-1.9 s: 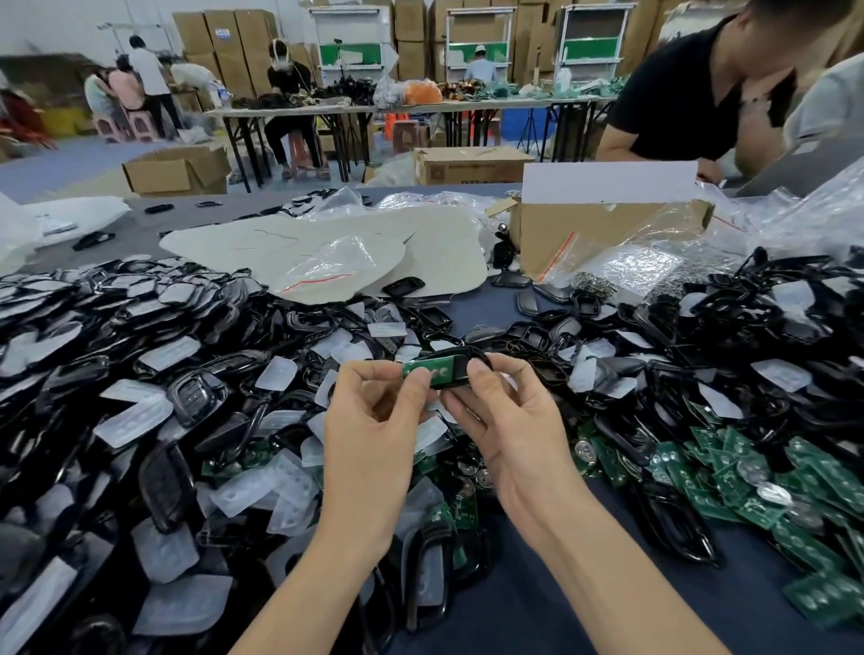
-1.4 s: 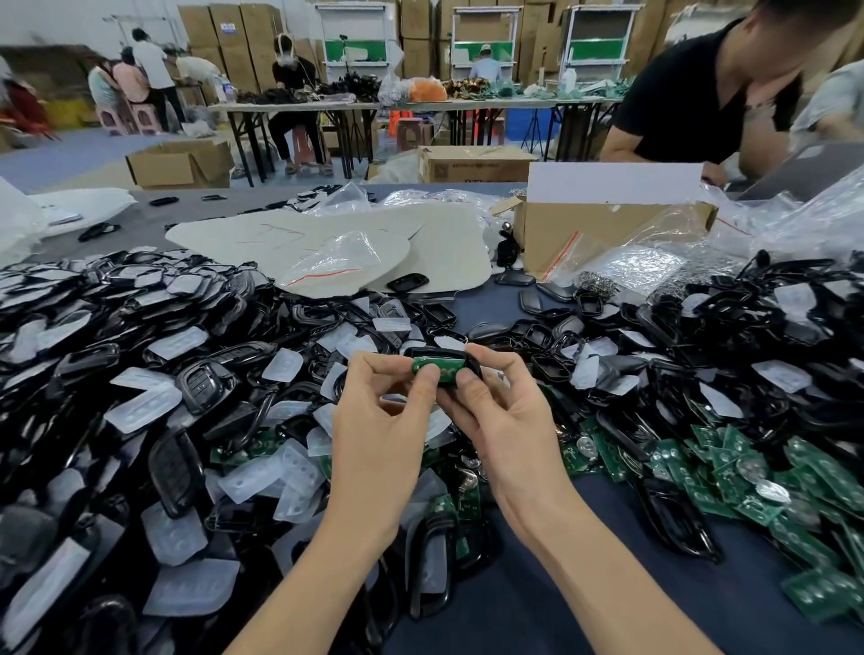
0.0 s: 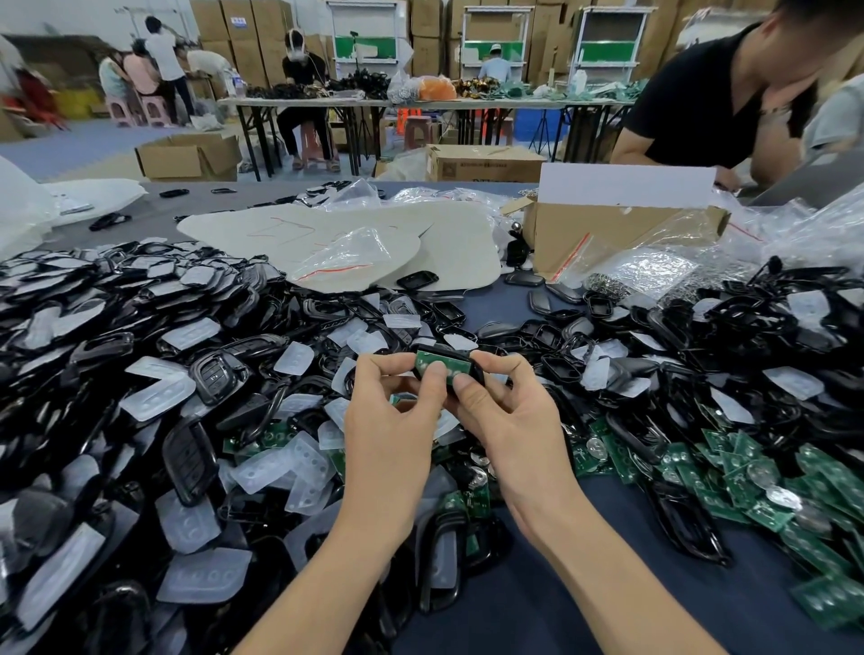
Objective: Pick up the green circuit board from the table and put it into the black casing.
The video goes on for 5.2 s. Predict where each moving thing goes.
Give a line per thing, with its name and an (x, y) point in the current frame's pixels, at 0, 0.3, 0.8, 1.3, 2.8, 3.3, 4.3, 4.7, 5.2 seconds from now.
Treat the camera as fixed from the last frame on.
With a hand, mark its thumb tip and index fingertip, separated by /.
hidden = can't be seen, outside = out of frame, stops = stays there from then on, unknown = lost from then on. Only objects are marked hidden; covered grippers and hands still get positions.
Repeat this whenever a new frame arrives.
green circuit board: (443, 365) (443, 365) (450, 371) (451, 386) (363, 288) (360, 296) (494, 361) (558, 392) (557, 398)
black key fob casing: (450, 359) (451, 361) (453, 367) (455, 386) (359, 295) (356, 303) (491, 365) (557, 396) (557, 402)
black cover with gray button pad: hidden hidden hidden hidden hidden (207, 292) (509, 385) (505, 388) (502, 391)
left hand: (439, 356)/(422, 354) (441, 358)/(423, 356) (435, 369)/(443, 352) (444, 373)/(443, 334) (254, 287)/(235, 274) (190, 274)/(183, 277) (482, 375)/(508, 370) (489, 391)/(498, 375) (489, 388)/(495, 383)
right hand: (456, 380)/(467, 364) (458, 379)/(467, 359) (457, 376)/(472, 363) (438, 392)/(441, 360) (347, 291)/(363, 267) (342, 304)/(358, 275) (532, 366)/(521, 360) (528, 369)/(518, 367) (522, 375)/(518, 371)

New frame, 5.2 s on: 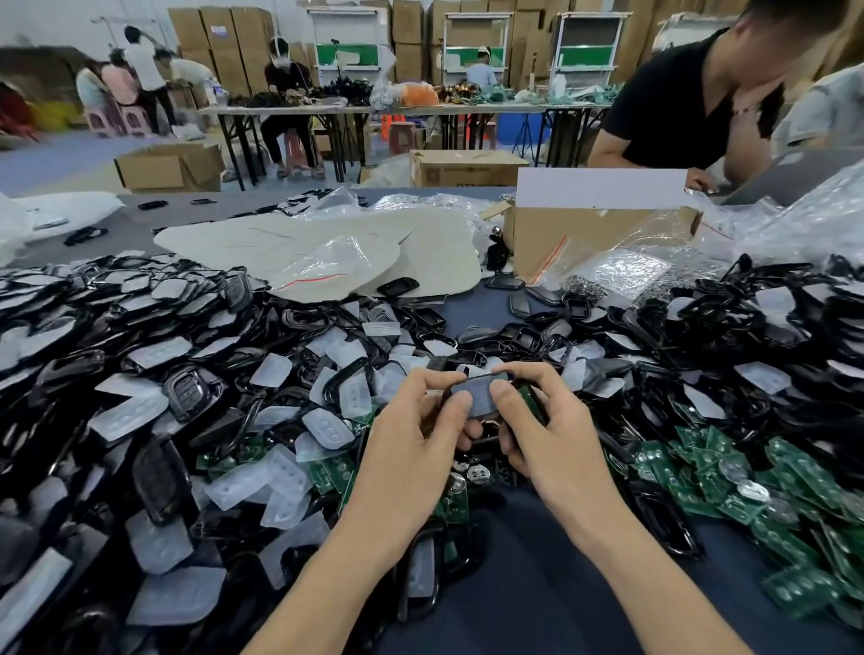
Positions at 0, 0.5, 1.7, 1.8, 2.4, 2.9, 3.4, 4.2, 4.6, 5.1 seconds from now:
green circuit board: (531, 401) (524, 405) hidden hidden (508, 420) (500, 399) (512, 395) (500, 416) (500, 416) hidden
black key fob casing: (531, 405) (526, 408) (495, 461) (494, 463) (508, 428) (500, 406) (513, 395) (505, 416) stops
black cover with gray button pad: (477, 396) (466, 400) (445, 385) (444, 385) (409, 372) (434, 366) (441, 361) (477, 384) (479, 384) (494, 395)
left hand: (463, 394)/(469, 388) (469, 389)/(472, 385) (435, 372)/(470, 360) (434, 373)/(469, 361) (412, 367)/(429, 376) (445, 378)/(454, 353) (444, 376)/(447, 335) (465, 401)/(471, 353) (466, 402)/(474, 353) (454, 425)/(493, 365)
right hand: (496, 380)/(492, 376) (486, 385)/(492, 394) (463, 398)/(470, 409) (461, 401)/(468, 408) (489, 416)/(487, 365) (493, 393)/(478, 373) (482, 396)/(481, 374) (472, 404)/(470, 433) (475, 406)/(466, 424) (484, 402)/(461, 420)

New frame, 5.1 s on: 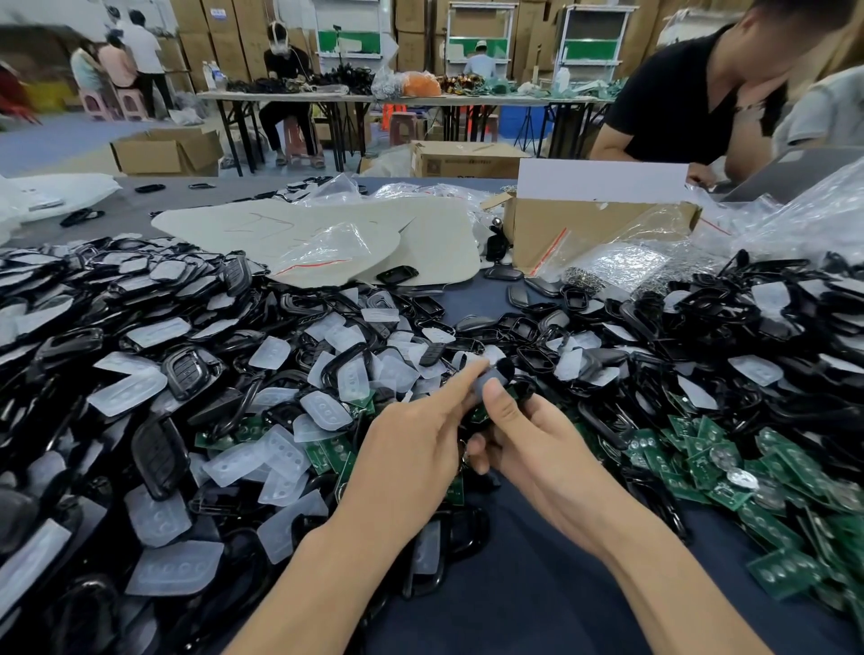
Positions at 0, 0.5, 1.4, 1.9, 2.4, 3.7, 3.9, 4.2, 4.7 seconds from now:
black key fob casing: (502, 400) (512, 395) (497, 389) (495, 394) (488, 389) (481, 384) (480, 386) (482, 388) (482, 381)
black cover with gray button pad: (491, 380) (509, 387) (494, 383) (492, 388) (488, 384) (481, 377) stops
left hand: (451, 409)/(491, 350) (498, 431)/(505, 359) (471, 389)/(483, 358) (468, 390)/(488, 404) (448, 373)/(461, 373) (456, 373)/(469, 362) (449, 381)/(467, 371) (451, 385)/(469, 375) (458, 380)/(481, 363)
right hand: (482, 385)/(458, 403) (488, 380)/(452, 390) (507, 376)/(485, 368) (504, 384)/(482, 378) (487, 390)/(474, 354) (491, 384)/(483, 362) (485, 390)/(481, 368) (480, 389)/(479, 371) (483, 389)/(489, 362)

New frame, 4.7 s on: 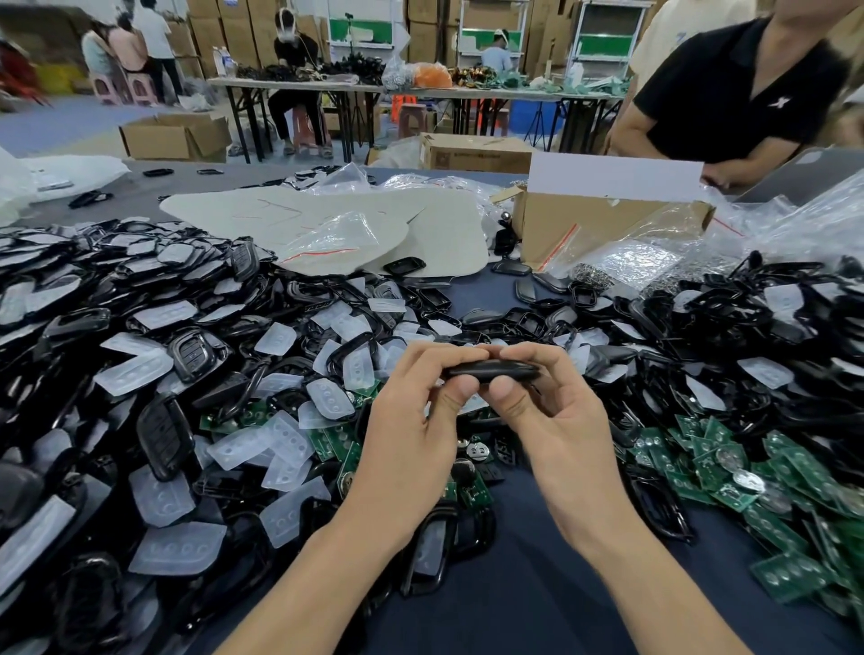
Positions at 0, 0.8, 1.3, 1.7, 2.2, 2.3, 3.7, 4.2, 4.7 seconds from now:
black key fob casing: (491, 373) (499, 385) (492, 379) (508, 380) (492, 402) (491, 405) (479, 379) (474, 384) (457, 366)
black cover with gray button pad: (491, 367) (499, 381) (492, 374) (508, 376) (492, 398) (491, 401) (479, 375) (473, 380) (457, 362)
left hand: (466, 371)/(490, 355) (467, 387)/(487, 358) (467, 371)/(488, 351) (476, 379)/(503, 355) (457, 416)/(486, 379) (450, 420)/(484, 384) (450, 386)/(464, 352) (431, 404)/(470, 357) (448, 377)/(471, 351)
right hand: (492, 380)/(499, 353) (486, 383)/(491, 375) (494, 368)/(490, 347) (491, 391)/(498, 369) (468, 408)/(470, 388) (467, 408)/(470, 392) (488, 372)/(441, 359) (484, 377)/(449, 382) (473, 377)/(464, 347)

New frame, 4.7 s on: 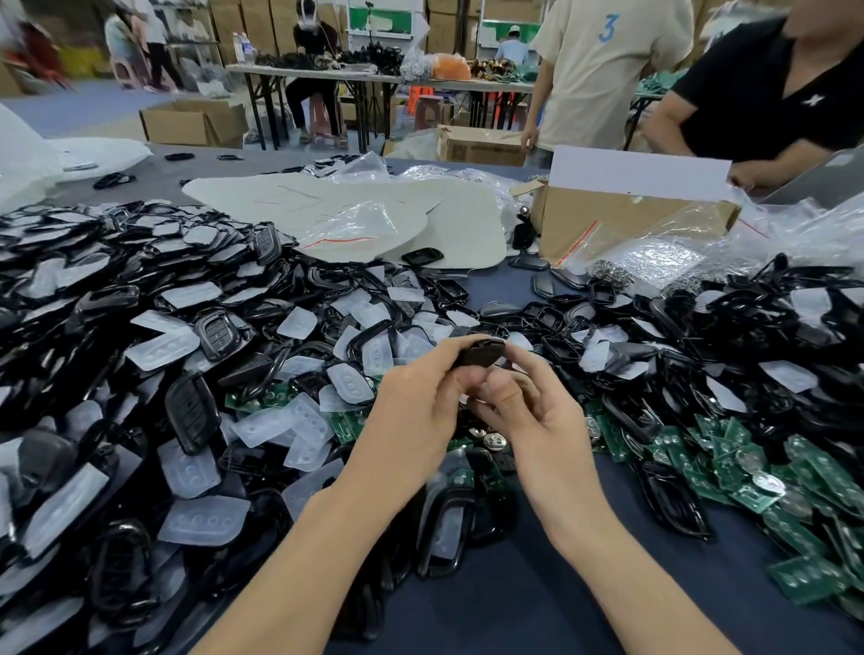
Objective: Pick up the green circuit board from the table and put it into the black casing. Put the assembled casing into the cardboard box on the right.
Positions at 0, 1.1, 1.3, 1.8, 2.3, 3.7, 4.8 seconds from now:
black key fob casing: (479, 355) (566, 402) (763, 460) hidden hidden hidden (566, 376)
black cover with gray button pad: (479, 351) (567, 397) (765, 454) hidden hidden hidden hidden
left hand: (469, 366)/(492, 341) (569, 412)/(586, 415) (759, 470)/(821, 480) unknown
right hand: (496, 366)/(488, 336) (586, 398)/(585, 395) (801, 456)/(788, 457) unknown

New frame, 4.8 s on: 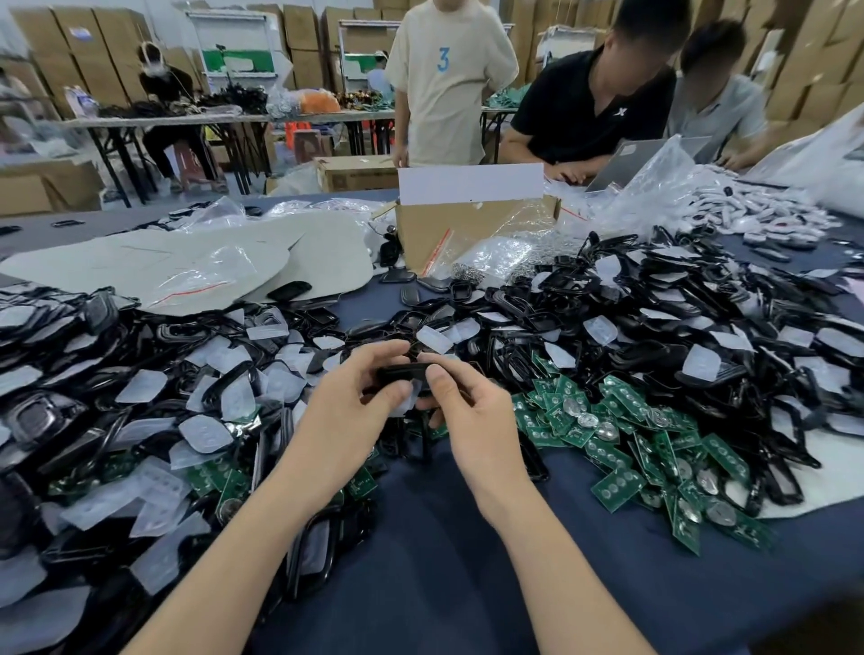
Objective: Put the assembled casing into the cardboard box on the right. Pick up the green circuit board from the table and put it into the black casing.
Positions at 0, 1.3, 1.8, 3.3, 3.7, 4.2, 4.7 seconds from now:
black key fob casing: (402, 374) (479, 350) (407, 368) (389, 377) (386, 377) (388, 378) (328, 397)
black key fob casing: (402, 374) (479, 350) (407, 368) (389, 377) (386, 377) (388, 378) (328, 397)
green circuit board: hidden (427, 412) (390, 382) (384, 385) (381, 383) (386, 383) (327, 396)
left hand: (407, 382)/(413, 344) (419, 417)/(431, 412) (379, 375)/(374, 363) (374, 376)/(363, 373) (372, 374)/(354, 371) (377, 372)/(377, 367) (328, 392)/(341, 367)
right hand: (431, 368)/(414, 357) (493, 358)/(491, 337) (424, 378)/(412, 360) (400, 394)/(395, 369) (398, 395)/(395, 370) (398, 393)/(394, 366) (321, 411)/(320, 391)

